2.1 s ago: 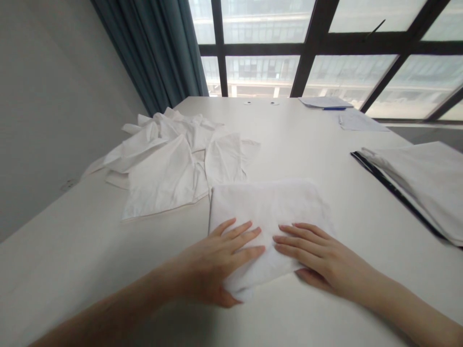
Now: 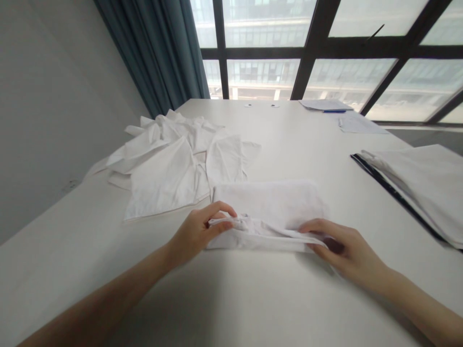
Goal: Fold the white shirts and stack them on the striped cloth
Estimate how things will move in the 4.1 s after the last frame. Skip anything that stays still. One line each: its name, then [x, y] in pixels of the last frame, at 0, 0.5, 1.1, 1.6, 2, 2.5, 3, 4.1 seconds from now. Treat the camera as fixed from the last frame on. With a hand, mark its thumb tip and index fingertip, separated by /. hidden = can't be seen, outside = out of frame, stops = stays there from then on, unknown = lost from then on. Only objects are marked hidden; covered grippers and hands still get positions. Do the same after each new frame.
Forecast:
folded white shirt: [269, 217] [269, 218] [270, 224] [270, 230] stops
left hand: [234, 222]/[233, 219] [237, 238]/[243, 239] [244, 262]/[249, 256] [251, 287]/[244, 278] [246, 272]/[266, 270] [242, 276]/[269, 280] [247, 289]/[256, 273] [250, 285]/[259, 272]
right hand: [311, 242]/[299, 236] [309, 243]/[300, 243] [316, 252]/[307, 252] [306, 279]/[307, 275] [302, 254]/[298, 257] [300, 261]/[282, 236] [301, 286]/[300, 274] [299, 251]/[284, 235]

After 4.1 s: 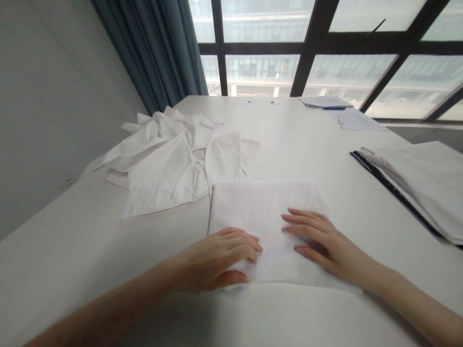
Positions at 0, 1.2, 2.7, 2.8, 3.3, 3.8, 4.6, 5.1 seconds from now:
left hand: [250, 282]/[259, 269] [249, 282]/[263, 279] [240, 262]/[262, 240] [241, 263]/[263, 242] [238, 270]/[246, 219] [254, 215]/[254, 191] [236, 200]/[246, 185] [216, 192]/[230, 177]
right hand: [299, 249]/[283, 233] [297, 252]/[280, 231] [297, 252]/[279, 231] [297, 254]/[279, 231] [300, 263]/[280, 234] [279, 209]/[266, 196] [309, 192]/[308, 176] [316, 187]/[317, 173]

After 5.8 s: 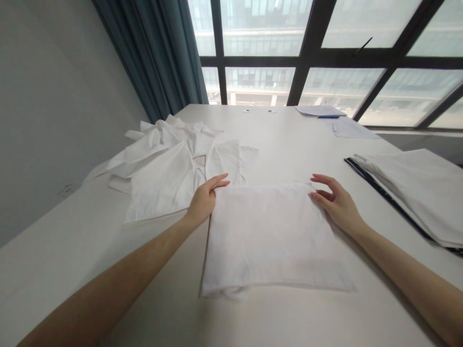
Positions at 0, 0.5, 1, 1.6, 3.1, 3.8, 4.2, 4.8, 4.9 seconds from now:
folded white shirt: [271, 234] [281, 239] [280, 239] [281, 237] [284, 246] [284, 248] stops
left hand: [214, 192]/[227, 175] [227, 195]/[239, 183] [227, 194]/[237, 186] [223, 195]/[235, 190] [223, 197]/[236, 194] [231, 203]/[245, 190] [221, 193]/[232, 189] [227, 197]/[237, 193] [228, 196]/[236, 193]
right hand: [311, 192]/[312, 178] [316, 190]/[316, 178] [310, 191]/[311, 179] [317, 189]/[314, 178] [322, 187]/[317, 190] [304, 205]/[295, 188] [309, 198]/[304, 189] stops

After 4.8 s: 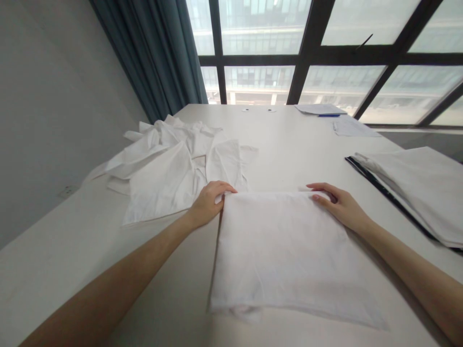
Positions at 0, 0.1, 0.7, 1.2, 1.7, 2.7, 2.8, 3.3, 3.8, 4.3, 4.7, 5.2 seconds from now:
left hand: [227, 197]/[237, 193] [227, 196]/[236, 193] [225, 190]/[233, 184] [236, 195]/[235, 185] [231, 191]/[234, 185] [252, 221]/[263, 205] [254, 225]/[264, 207] [259, 233]/[266, 209] [245, 209]/[256, 197] [236, 200]/[248, 195] [235, 201]/[247, 194] [233, 204]/[247, 196]
right hand: [311, 195]/[307, 189] [310, 196]/[306, 191] [311, 198]/[309, 190] [311, 198]/[309, 190] [311, 196]/[311, 191] [300, 209]/[285, 199] [296, 211]/[282, 200] [288, 223]/[273, 207] [287, 232]/[270, 211] [279, 251]/[263, 223] [255, 254]/[242, 221] [274, 304]/[246, 275]

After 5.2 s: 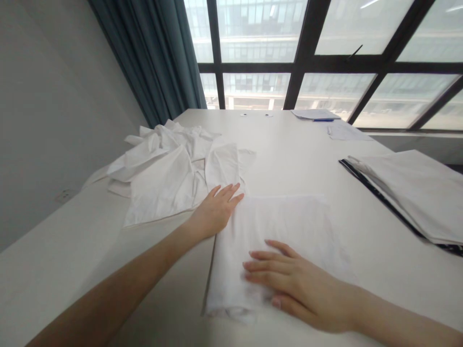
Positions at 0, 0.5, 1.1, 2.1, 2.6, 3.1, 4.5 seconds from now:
left hand: [232, 205]/[245, 197] [260, 267]/[265, 225] [229, 295]/[236, 245] [229, 205]/[245, 199] [257, 262]/[261, 235] [262, 304]/[263, 300] [252, 240]/[261, 219]
right hand: [271, 299]/[244, 272] [302, 244]/[289, 218] [320, 249]/[308, 222] [292, 243]/[274, 234] [290, 218]/[278, 205] [295, 208]/[290, 197] [299, 202]/[296, 190]

